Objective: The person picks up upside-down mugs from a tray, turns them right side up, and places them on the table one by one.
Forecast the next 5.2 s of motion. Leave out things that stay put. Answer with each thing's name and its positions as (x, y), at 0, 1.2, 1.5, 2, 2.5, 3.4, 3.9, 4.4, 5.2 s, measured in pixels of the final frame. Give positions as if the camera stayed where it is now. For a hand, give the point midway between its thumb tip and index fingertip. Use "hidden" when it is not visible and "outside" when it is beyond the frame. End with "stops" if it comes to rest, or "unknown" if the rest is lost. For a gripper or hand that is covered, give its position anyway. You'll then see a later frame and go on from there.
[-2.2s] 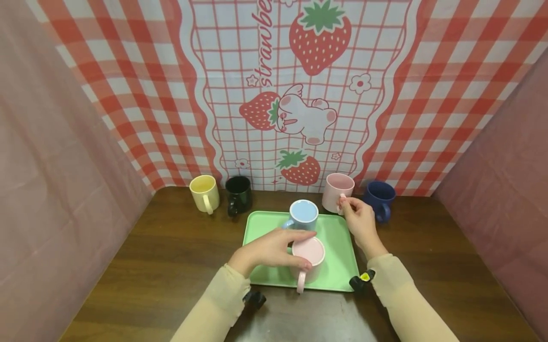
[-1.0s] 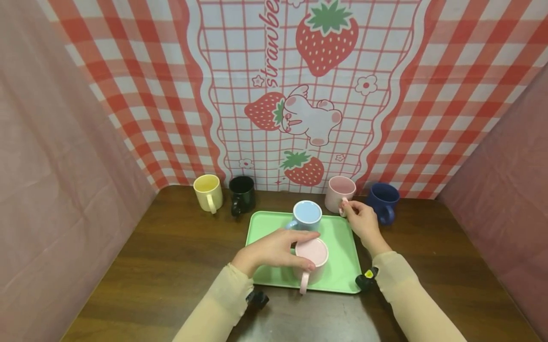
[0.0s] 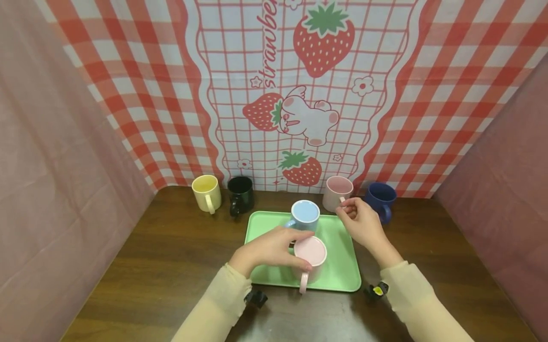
pink mug: (310, 258) (310, 255) (309, 253) (309, 254) (310, 254) (321, 232) (323, 201) (321, 192) (311, 198)
left hand: (319, 249) (317, 247) (317, 246) (313, 243) (309, 246) (305, 219) (297, 206) (310, 215) (316, 222)
right hand: (344, 208) (335, 258) (325, 276) (316, 281) (330, 275) (349, 227) (337, 216) (320, 213) (312, 220)

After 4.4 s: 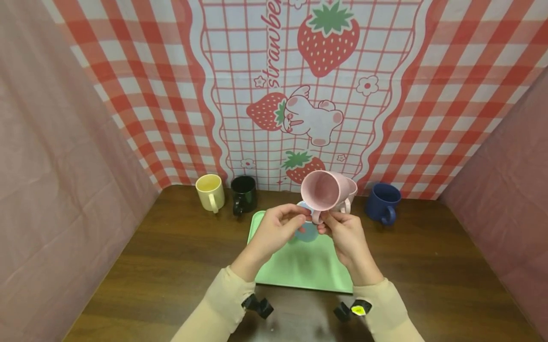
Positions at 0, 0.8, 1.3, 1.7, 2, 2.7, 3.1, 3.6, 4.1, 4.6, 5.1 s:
pink mug: (325, 192) (314, 198) (312, 196) (315, 195) (319, 195) (323, 196) (323, 196) (308, 188) (284, 177) (276, 183) (275, 189)
left hand: (313, 215) (319, 222) (316, 222) (317, 221) (316, 221) (316, 220) (314, 219) (302, 210) (280, 197) (275, 198) (274, 203)
right hand: (324, 214) (315, 220) (312, 222) (313, 222) (315, 222) (317, 225) (321, 228) (340, 229) (356, 233) (355, 237) (357, 243)

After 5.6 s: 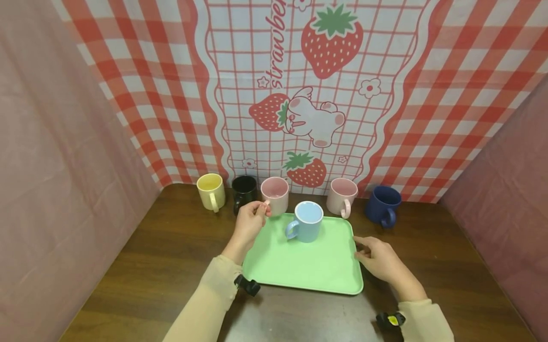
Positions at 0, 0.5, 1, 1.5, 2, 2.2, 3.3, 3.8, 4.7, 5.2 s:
right hand: (356, 245) (356, 246) (357, 246) (357, 246) (357, 246) (357, 246) (357, 247) (357, 250) (357, 253) (359, 257)

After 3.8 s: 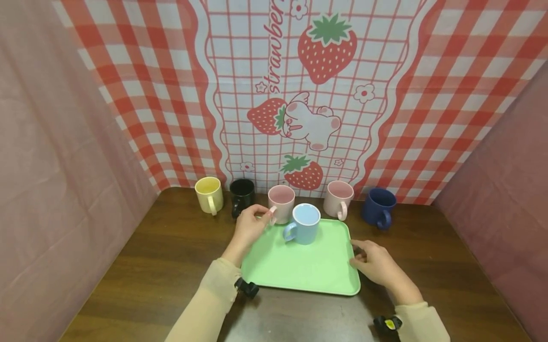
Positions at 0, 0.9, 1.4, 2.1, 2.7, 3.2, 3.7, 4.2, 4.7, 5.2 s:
left hand: (276, 213) (278, 214) (280, 212) (283, 205) (283, 207) (284, 208) (280, 207) (293, 222) (296, 230) (296, 230)

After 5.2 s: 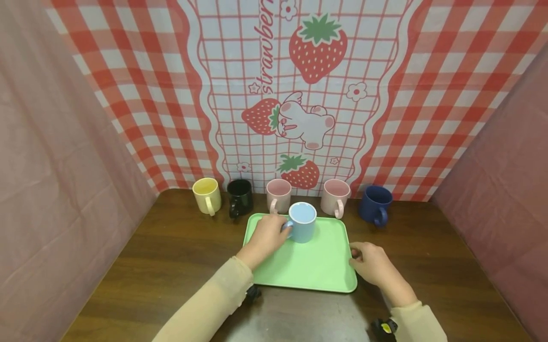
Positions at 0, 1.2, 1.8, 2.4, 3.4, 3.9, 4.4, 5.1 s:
light blue mug: (301, 221) (306, 194) (298, 185) (304, 190) (308, 193) (305, 194) (308, 196) (316, 196)
left hand: (292, 229) (291, 204) (296, 202) (304, 209) (311, 221) (315, 223) (318, 223) (295, 231)
right hand: (352, 253) (346, 235) (318, 212) (311, 212) (308, 216) (309, 218) (314, 215) (325, 211)

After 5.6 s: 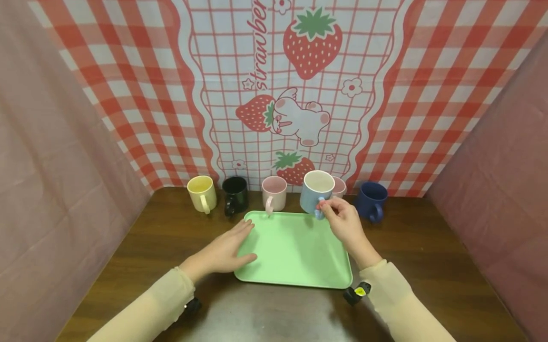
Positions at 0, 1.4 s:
light blue mug: (317, 192) (305, 192)
right hand: (324, 204) (309, 203)

